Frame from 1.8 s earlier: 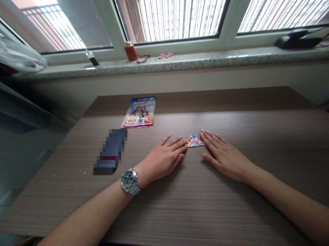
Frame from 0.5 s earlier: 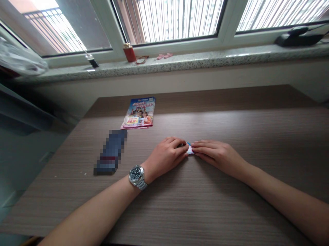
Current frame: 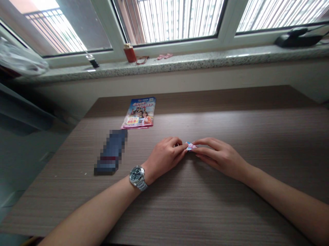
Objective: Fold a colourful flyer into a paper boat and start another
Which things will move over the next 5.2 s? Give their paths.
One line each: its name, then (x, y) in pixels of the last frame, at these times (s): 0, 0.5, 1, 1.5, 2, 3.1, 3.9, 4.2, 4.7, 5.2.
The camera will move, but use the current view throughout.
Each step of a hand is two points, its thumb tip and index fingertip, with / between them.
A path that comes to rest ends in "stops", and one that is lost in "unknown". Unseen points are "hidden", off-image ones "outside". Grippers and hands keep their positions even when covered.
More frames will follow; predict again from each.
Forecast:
folded colourful paper boat: (190, 146) (188, 143) (186, 144) (185, 145) (186, 146) (192, 150) (190, 156) stops
left hand: (186, 152)/(189, 147) (183, 149)/(185, 146) (179, 147)/(184, 141) (180, 148)/(187, 141) (181, 147)/(188, 139) (195, 160)/(194, 150) (193, 153)/(191, 152) (192, 152)/(190, 151) stops
right hand: (201, 156)/(190, 151) (201, 157)/(188, 148) (198, 158)/(187, 150) (197, 160)/(186, 151) (200, 157)/(190, 148) (196, 154)/(194, 148) (195, 160)/(194, 155) (192, 164)/(193, 159) stops

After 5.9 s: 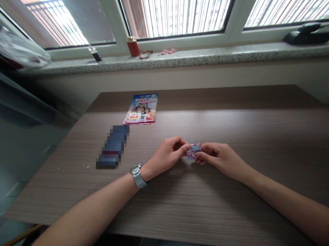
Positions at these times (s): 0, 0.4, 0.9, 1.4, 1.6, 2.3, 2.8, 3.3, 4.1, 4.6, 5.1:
folded colourful paper boat: (194, 151) (194, 153) (192, 158) (192, 163) (191, 162) (194, 147) (195, 148) (196, 152) (195, 148) (194, 146) (195, 150)
left hand: (193, 146)/(189, 151) (193, 148)/(191, 152) (194, 149)/(193, 152) (196, 153)/(194, 155) (195, 151)/(192, 154) (197, 152)/(192, 152) (194, 148)/(193, 147) (195, 151)/(194, 154) (193, 148)/(192, 149) (193, 151)/(193, 148) (193, 154)/(193, 151)
right hand: (196, 155)/(194, 157) (196, 156)/(196, 160) (196, 157)/(193, 163) (194, 159)/(194, 166) (195, 158)/(193, 164) (201, 147)/(198, 152) (198, 152)/(194, 152) (200, 148)/(197, 150) (200, 149)/(195, 149) (200, 149)/(196, 150) (199, 148)/(197, 150)

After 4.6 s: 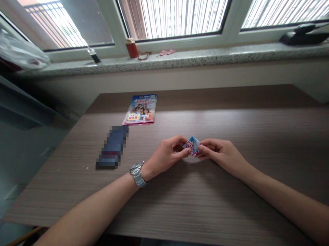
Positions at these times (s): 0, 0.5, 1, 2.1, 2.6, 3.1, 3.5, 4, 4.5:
left hand: (192, 151)/(191, 147) (192, 154)/(192, 151) (192, 150)/(192, 147) (189, 148)/(190, 146) (187, 145)/(188, 142) (184, 142)/(186, 138) (180, 143)/(184, 142) (182, 148)/(185, 148) (189, 157)/(190, 150)
right hand: (198, 149)/(194, 150) (197, 148)/(196, 150) (197, 151)/(195, 152) (200, 149)/(193, 148) (202, 146)/(197, 145) (203, 144)/(201, 143) (205, 146)/(199, 145) (202, 153)/(201, 151) (200, 155)/(195, 151)

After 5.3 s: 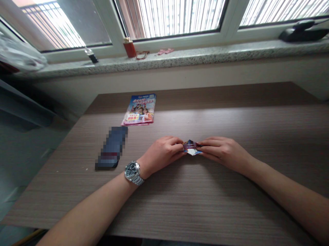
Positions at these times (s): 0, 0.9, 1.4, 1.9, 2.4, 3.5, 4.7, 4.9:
folded colourful paper boat: (191, 148) (192, 149) (192, 148) (192, 148) (191, 147) (191, 149) (193, 155) (193, 156)
left hand: (186, 154)/(183, 152) (188, 157)/(190, 153) (187, 154)/(189, 153) (187, 151)/(190, 147) (187, 148)/(188, 145) (187, 150)/(189, 148) (193, 154)/(193, 155) (193, 153)/(191, 155)
right hand: (202, 153)/(196, 152) (202, 153)/(195, 153) (201, 153)/(197, 154) (198, 151)/(196, 148) (196, 149)/(192, 144) (198, 151)/(192, 148) (197, 155)/(196, 158) (196, 154)/(197, 159)

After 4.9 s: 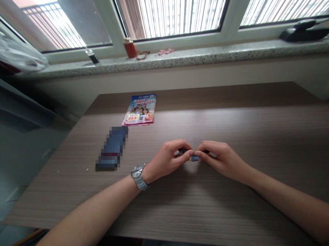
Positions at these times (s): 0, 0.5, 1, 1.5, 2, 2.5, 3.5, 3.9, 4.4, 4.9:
folded colourful paper boat: (194, 156) (195, 154) (195, 152) (193, 150) (196, 144) (196, 143) (196, 142) (196, 142) (193, 143) (191, 143)
left hand: (194, 153)/(192, 156) (192, 151)/(191, 153) (190, 149)/(191, 150) (188, 146)/(190, 146) (188, 152)/(196, 146) (194, 162)/(196, 144) (191, 163)/(197, 146) (190, 162)/(197, 145) (187, 163)/(193, 144) (182, 163)/(189, 146)
right hand: (197, 154)/(198, 159) (199, 152)/(195, 156) (203, 150)/(197, 153) (201, 147)/(195, 148) (202, 142)/(197, 141) (198, 148)/(192, 135) (202, 152)/(198, 131) (204, 150)/(200, 130) (198, 156)/(193, 135) (199, 157)/(192, 136)

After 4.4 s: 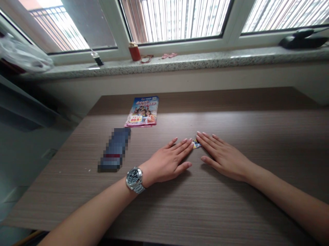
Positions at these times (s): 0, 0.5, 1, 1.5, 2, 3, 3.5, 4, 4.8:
left hand: (192, 165)/(197, 147) (186, 165)/(193, 148) (192, 162)/(197, 144) (183, 160)/(191, 147) (194, 163)/(199, 146) (194, 156)/(198, 148) (192, 152)/(197, 147) (189, 148)/(193, 144) (193, 151)/(198, 142)
right hand: (202, 159)/(197, 137) (202, 159)/(196, 138) (199, 161)/(193, 138) (200, 159)/(194, 138) (199, 159)/(194, 138) (208, 148)/(199, 140) (206, 149)/(198, 145) (207, 150)/(202, 148) (207, 148)/(204, 131)

